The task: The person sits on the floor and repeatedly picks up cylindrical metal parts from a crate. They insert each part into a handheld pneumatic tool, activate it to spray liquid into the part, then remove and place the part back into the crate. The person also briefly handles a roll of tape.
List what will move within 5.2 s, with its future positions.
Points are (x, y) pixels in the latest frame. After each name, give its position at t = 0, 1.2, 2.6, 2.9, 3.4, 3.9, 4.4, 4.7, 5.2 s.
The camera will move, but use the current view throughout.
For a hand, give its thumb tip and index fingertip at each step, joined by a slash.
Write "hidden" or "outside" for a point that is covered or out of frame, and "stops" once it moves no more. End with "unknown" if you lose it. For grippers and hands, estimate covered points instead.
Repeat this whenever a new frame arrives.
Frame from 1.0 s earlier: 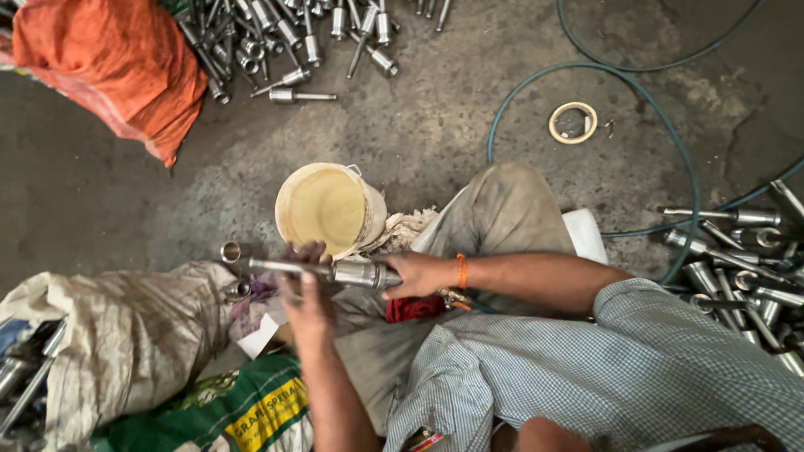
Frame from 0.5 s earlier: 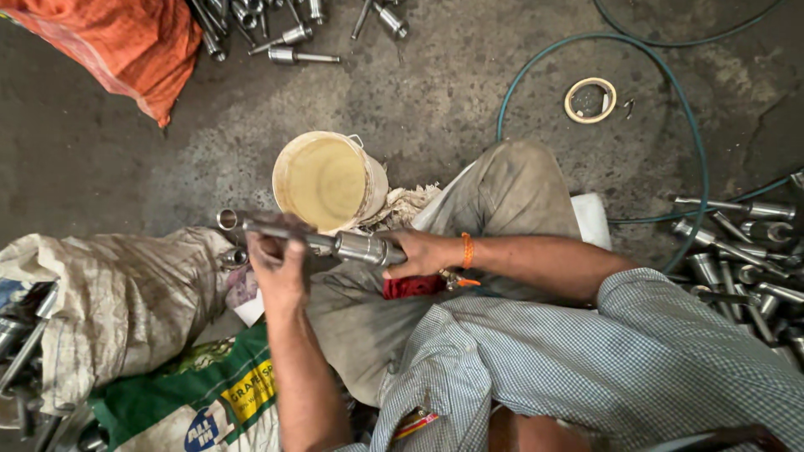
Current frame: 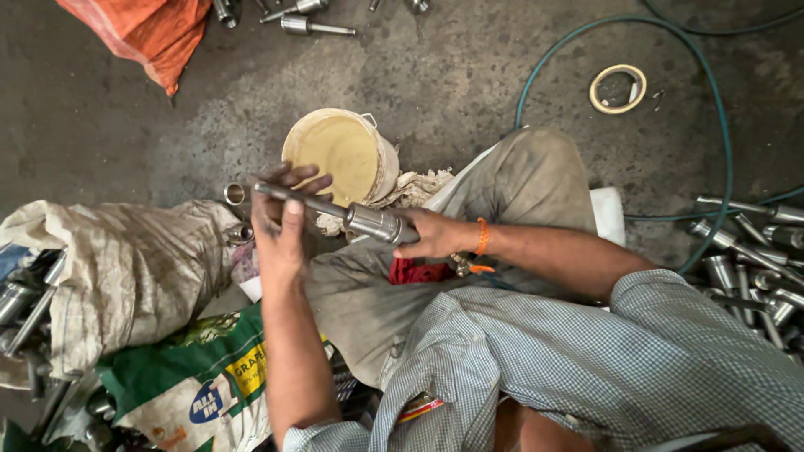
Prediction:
handheld pneumatic tool with hose: (410, 231) (394, 227) (389, 219) (397, 225) (397, 255) (401, 309) (415, 306) stops
steel cylindrical part with stem: hidden hidden hidden hidden outside (329, 352) (344, 328) (344, 329) (340, 322)
right hand: (397, 257)/(375, 222) (404, 244)/(385, 219) (393, 238)/(404, 233) (401, 245)/(405, 237) (403, 280)/(391, 258) (418, 322)/(401, 299) (420, 325)/(402, 307) (421, 322)/(405, 305) (416, 325)/(397, 308)

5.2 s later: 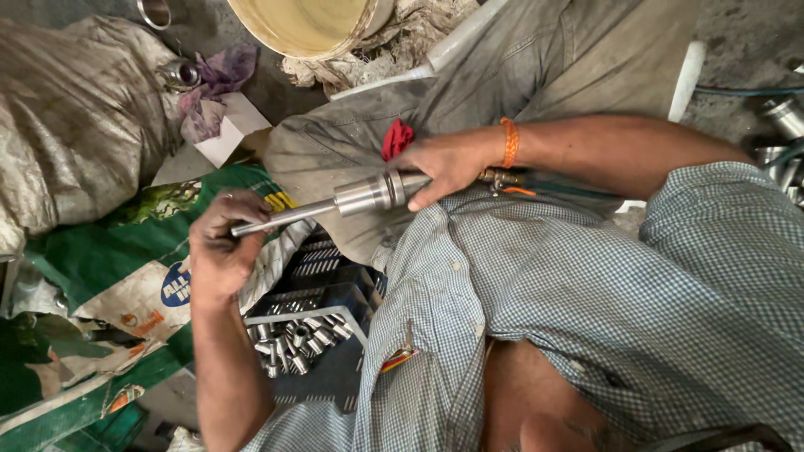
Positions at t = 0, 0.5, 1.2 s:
handheld pneumatic tool with hose: (412, 186) (412, 176) (422, 129)
steel cylindrical part with stem: (327, 205) (323, 176) (366, 131)
left hand: (266, 223)/(254, 215) (264, 158)/(284, 61) (288, 105)/(287, 38)
right hand: (418, 211)/(394, 187) (413, 209)/(386, 171) (426, 171)/(402, 141)

